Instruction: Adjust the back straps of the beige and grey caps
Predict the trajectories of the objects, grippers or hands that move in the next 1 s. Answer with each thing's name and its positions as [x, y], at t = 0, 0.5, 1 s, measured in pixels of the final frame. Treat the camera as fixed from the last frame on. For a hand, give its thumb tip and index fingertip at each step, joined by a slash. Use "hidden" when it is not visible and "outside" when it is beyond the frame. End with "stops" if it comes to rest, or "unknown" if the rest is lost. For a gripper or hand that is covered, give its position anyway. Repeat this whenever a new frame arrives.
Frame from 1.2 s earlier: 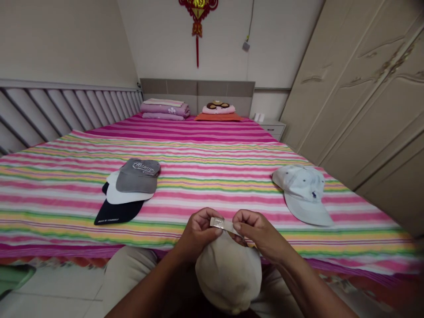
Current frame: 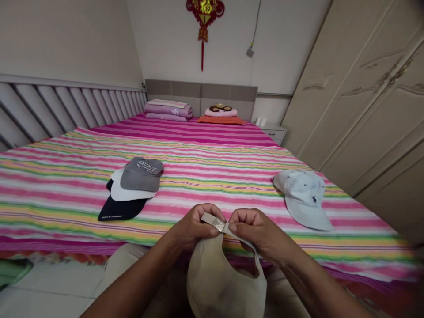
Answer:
left hand: [217, 233]/[222, 220] [218, 236]/[219, 221] [221, 223]/[223, 221]

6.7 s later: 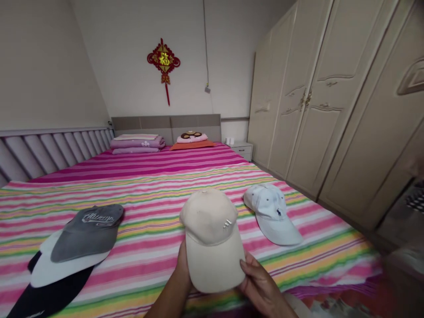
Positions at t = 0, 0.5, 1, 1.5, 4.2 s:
beige baseball cap: [211, 235] [229, 208] [233, 215] [233, 217] [230, 221]
right hand: [240, 263]/[230, 239] [247, 223]/[244, 216] [251, 230]/[252, 232] [256, 232]/[255, 234] [217, 276]/[224, 293]

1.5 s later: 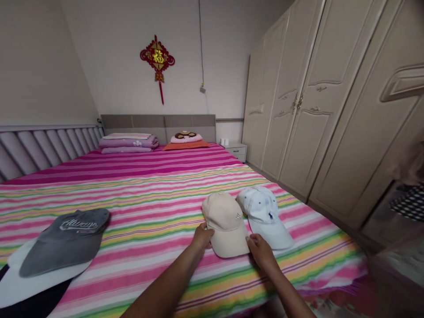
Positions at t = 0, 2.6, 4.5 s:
grey baseball cap with lettering: [68, 239] [68, 239] [155, 305]
left hand: [216, 230]/[212, 223] [129, 250]/[131, 249] [92, 313]/[123, 303]
right hand: [248, 236]/[248, 238] [207, 286]/[214, 304] [181, 243]/[153, 266]

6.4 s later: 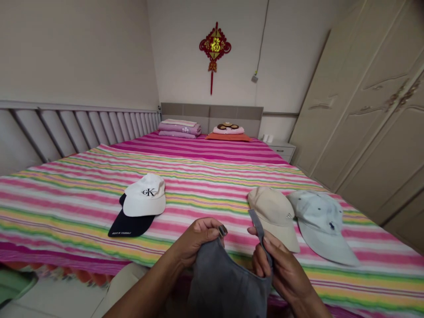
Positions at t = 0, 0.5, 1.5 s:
left hand: [220, 231]/[222, 231] [231, 243]/[231, 238] [231, 242]/[230, 238]
right hand: [263, 235]/[251, 234] [244, 243]/[241, 246] [237, 245]/[239, 252]

